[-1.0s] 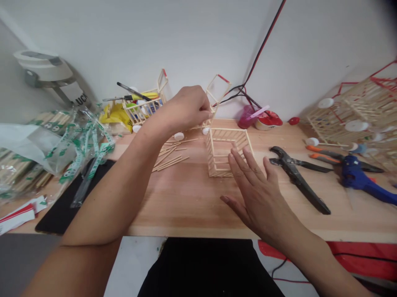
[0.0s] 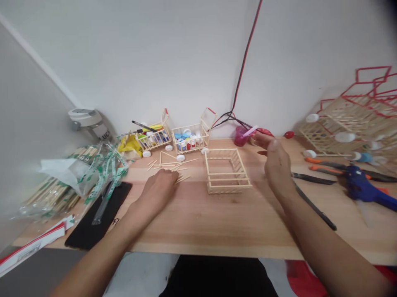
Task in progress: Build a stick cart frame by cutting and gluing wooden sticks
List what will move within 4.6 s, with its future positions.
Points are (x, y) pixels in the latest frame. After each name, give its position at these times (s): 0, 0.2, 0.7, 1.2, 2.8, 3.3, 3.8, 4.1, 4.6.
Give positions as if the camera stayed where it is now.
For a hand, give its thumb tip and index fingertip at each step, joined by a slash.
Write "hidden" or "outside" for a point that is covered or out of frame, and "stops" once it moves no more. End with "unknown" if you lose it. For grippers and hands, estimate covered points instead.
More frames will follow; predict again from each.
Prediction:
blue hot glue gun: (361, 186) (361, 186) (361, 186) (361, 186) (356, 115) (282, 136) (274, 140) stops
short wooden stick: hidden hidden hidden (235, 146) (218, 129) (224, 137) (223, 146) stops
left hand: (173, 183)/(173, 189) (172, 183)/(173, 188) (172, 176)/(171, 180) (226, 150)/(225, 156) (216, 134)/(216, 137) (222, 142)/(221, 148) (218, 148)/(219, 152) stops
right hand: (275, 140)/(255, 135) (275, 141)/(255, 136) (275, 141)/(255, 137) (276, 139)/(256, 136) (318, 126)/(306, 132) (272, 148)/(262, 151) (266, 148)/(259, 154) stops

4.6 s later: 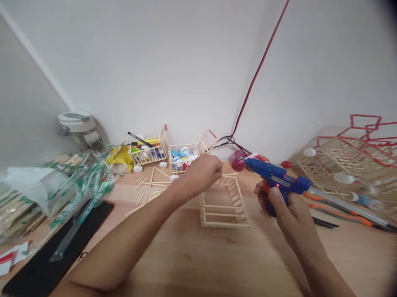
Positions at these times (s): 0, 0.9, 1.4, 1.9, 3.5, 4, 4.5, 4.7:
blue hot glue gun: (277, 179) (287, 183) (285, 183) (286, 183) hidden hidden hidden (290, 185)
left hand: (216, 175)/(216, 181) (230, 171)/(226, 175) stops
right hand: (268, 186)/(258, 191) (275, 190)/(264, 195) (273, 191)/(264, 195) (274, 191)/(266, 197) unknown

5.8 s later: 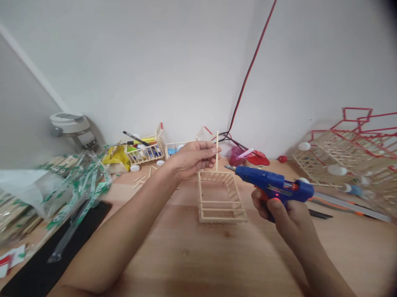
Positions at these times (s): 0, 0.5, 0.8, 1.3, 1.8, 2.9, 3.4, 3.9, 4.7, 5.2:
blue hot glue gun: (275, 186) (267, 189) (266, 189) (263, 189) (264, 189) (264, 190) (263, 189) (263, 189) (349, 212) outside
short wooden stick: (217, 151) (217, 151) (217, 151) (217, 151) (216, 151) (217, 152) (216, 151) (217, 152) (218, 154) (214, 143)
right hand: (266, 194)/(258, 199) (257, 199)/(253, 205) (257, 199)/(255, 208) (255, 198)/(258, 212) (257, 198)/(258, 211) (256, 199)/(261, 214) stops

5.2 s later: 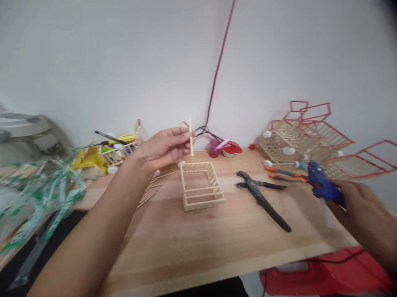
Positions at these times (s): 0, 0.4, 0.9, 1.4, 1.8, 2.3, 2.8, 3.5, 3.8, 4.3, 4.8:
blue hot glue gun: (322, 183) (318, 193) (310, 193) stops
short wooden stick: (191, 135) (187, 138) (198, 151) (203, 164) (206, 168) (205, 172) (205, 177) (206, 181) stops
left hand: (196, 137)/(195, 137) (196, 137)/(194, 137) (202, 153)/(200, 151) (203, 168)/(203, 167) (202, 173)/(204, 174) (199, 174)/(202, 177) (200, 176)/(203, 182) (202, 180)/(203, 184) stops
right hand: (325, 196)/(323, 183) (322, 201)/(317, 192) (320, 201)/(322, 194) (262, 157)/(261, 145) (236, 164)/(233, 158) (236, 164)/(233, 159) (235, 166)/(231, 160) stops

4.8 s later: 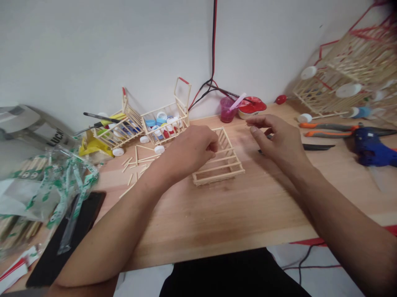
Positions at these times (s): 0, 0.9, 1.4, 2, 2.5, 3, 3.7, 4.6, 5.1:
short wooden stick: (217, 152) (206, 156) stops
left hand: (208, 152)/(213, 157) (199, 143)/(206, 146) (161, 115)/(168, 118) (160, 119)/(166, 122) (165, 132)/(173, 132) (167, 135)/(177, 134) (169, 136)/(178, 135) (171, 129)/(173, 135) (174, 129)/(173, 137)
right hand: (251, 129)/(245, 122) (256, 124)/(249, 118) (211, 157)/(207, 151) (205, 158)/(212, 159) (206, 157)/(212, 159) (206, 158)/(210, 158) (204, 158)/(212, 159) (216, 195)/(207, 157) (206, 194)/(205, 156)

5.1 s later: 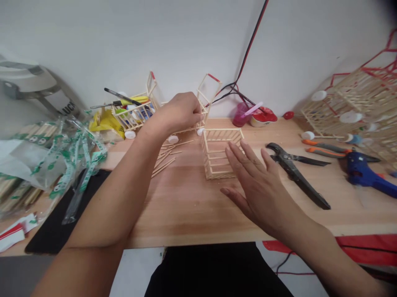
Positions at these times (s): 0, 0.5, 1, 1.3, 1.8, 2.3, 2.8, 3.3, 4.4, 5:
short wooden stick: (223, 152) (223, 152) (233, 150) (237, 148) (237, 149) (236, 149) (236, 149) (237, 149) (221, 154) (221, 154)
left hand: (199, 120)/(194, 127) (197, 119)/(194, 128) (224, 146)/(225, 150) (230, 147)/(227, 155) (230, 149)/(229, 154) (230, 146)/(230, 154) (232, 147)/(229, 156) (232, 147)/(231, 154) (220, 103)/(210, 123) (211, 96)/(206, 114)
right hand: (221, 184)/(225, 150) (214, 186)/(217, 154) (292, 121)/(265, 121) (269, 131)/(244, 136) (266, 133)/(234, 144) (266, 132)/(234, 145) (266, 134)/(233, 145) (265, 135)/(233, 146) (226, 184)/(223, 148) (225, 178)/(221, 149)

